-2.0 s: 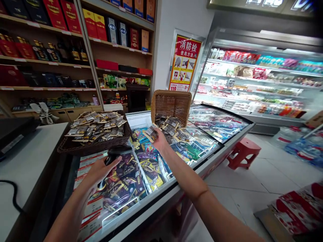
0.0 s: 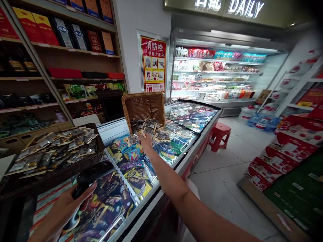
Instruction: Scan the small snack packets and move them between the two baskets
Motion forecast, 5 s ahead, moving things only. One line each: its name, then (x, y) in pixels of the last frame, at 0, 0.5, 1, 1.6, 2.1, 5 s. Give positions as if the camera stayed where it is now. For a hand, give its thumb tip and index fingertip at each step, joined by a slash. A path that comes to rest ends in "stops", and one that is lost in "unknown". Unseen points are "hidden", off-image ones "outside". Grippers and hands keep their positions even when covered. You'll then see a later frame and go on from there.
black barcode scanner: (91, 177) (85, 185) (87, 185) (85, 183) (94, 178) (77, 182)
small gold-edged snack packet: hidden hidden (88, 142) (124, 144) (132, 144) hidden
left hand: (97, 187)/(87, 202) (97, 187)/(85, 200) (97, 187)/(88, 198) (101, 188)/(88, 202) (104, 187)/(90, 199) (94, 181)/(82, 194)
right hand: (136, 134)/(138, 135) (116, 139)/(115, 137) (86, 149)/(90, 141) (119, 146)/(128, 137) (130, 146)/(132, 143) (124, 140)/(126, 140)

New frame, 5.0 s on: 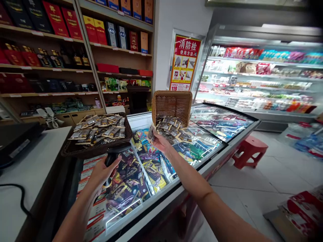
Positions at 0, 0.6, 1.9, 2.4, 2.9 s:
black barcode scanner: (114, 154) (118, 151) (115, 152) (101, 150) (86, 149)
small gold-edged snack packet: (151, 133) (154, 134) (169, 126) hidden hidden
right hand: (150, 129)/(152, 130) (154, 134)/(155, 133) (166, 120)/(167, 120) (135, 124)/(135, 122) (113, 133)/(107, 135)

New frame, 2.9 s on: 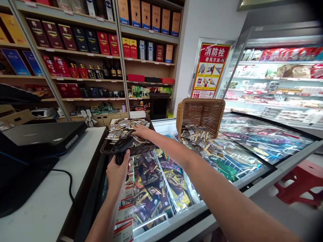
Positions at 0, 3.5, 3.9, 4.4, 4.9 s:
black barcode scanner: (122, 148) (146, 154) (127, 148) (121, 149) (136, 153)
small gold-edged snack packet: (133, 130) (194, 127) hidden hidden hidden
small gold-edged snack packet: hidden hidden hidden (142, 130) (172, 137)
left hand: (129, 151)/(127, 159) (153, 162)/(144, 170) (137, 150)/(131, 160) (128, 150)/(127, 159) unknown
right hand: (140, 135)/(135, 137) (196, 123)/(199, 123) (147, 132)/(145, 129) (142, 141)/(142, 132) (171, 132)/(173, 131)

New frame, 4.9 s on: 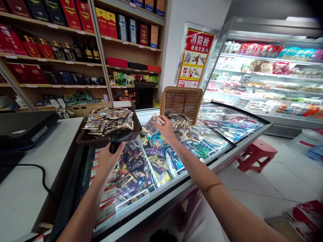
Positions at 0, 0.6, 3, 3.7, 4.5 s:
black barcode scanner: (116, 141) (137, 144) (67, 142) (121, 140) (137, 145)
small gold-edged snack packet: (152, 125) (165, 130) hidden hidden hidden
small gold-edged snack packet: hidden hidden (94, 128) (159, 131) (161, 131)
right hand: (151, 120)/(154, 120) (164, 127)/(165, 130) (90, 128)/(94, 128) (161, 124)/(162, 128) (164, 125)/(164, 128)

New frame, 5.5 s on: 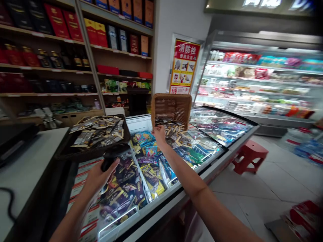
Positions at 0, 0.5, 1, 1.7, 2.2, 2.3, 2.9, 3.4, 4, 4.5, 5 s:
black barcode scanner: (113, 155) (113, 164) (114, 162) (118, 156) (118, 157) (119, 156) (117, 154) (112, 160) (113, 163) (115, 163) (120, 158)
small gold-edged snack packet: hidden (79, 143) (86, 127) (153, 137) (151, 138) (152, 137) (178, 129) hidden hidden hidden hidden
small gold-edged snack packet: hidden hidden hidden hidden hidden hidden hidden hidden (93, 125) (118, 122) (147, 142)
left hand: (121, 160)/(112, 173) (120, 166)/(113, 174) (121, 165)/(113, 174) (126, 165)/(114, 172) (128, 165)/(114, 173) (128, 165)/(114, 173) (121, 162)/(111, 173) (121, 164)/(109, 173) (120, 167)/(113, 175) (122, 166)/(114, 175) (129, 168)/(117, 174)
right hand: (153, 127)/(155, 125) (88, 140)/(81, 144) (92, 130)/(91, 131) (151, 132)/(151, 134) (148, 133)/(149, 134) (149, 133)/(149, 134) (176, 130)/(176, 130) (144, 133)/(145, 132) (89, 125)/(93, 125) (124, 119)/(126, 118) (152, 131)/(152, 136)

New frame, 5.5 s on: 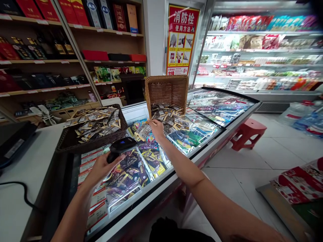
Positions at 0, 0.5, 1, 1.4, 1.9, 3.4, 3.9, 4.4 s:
small gold-edged snack packet: (144, 130) (150, 123) hidden hidden hidden hidden hidden hidden
small gold-edged snack packet: hidden hidden hidden hidden (93, 117) (146, 127) stops
left hand: (128, 156)/(117, 162) (124, 154)/(118, 159) (122, 152)/(113, 159) (120, 156)/(116, 162) (122, 156)/(119, 162) (128, 155)/(117, 163) stops
right hand: (147, 119)/(148, 125) (156, 114)/(155, 117) (156, 119)/(156, 117) (100, 119)/(99, 117) (90, 123)/(95, 119) (145, 121)/(147, 125) stops

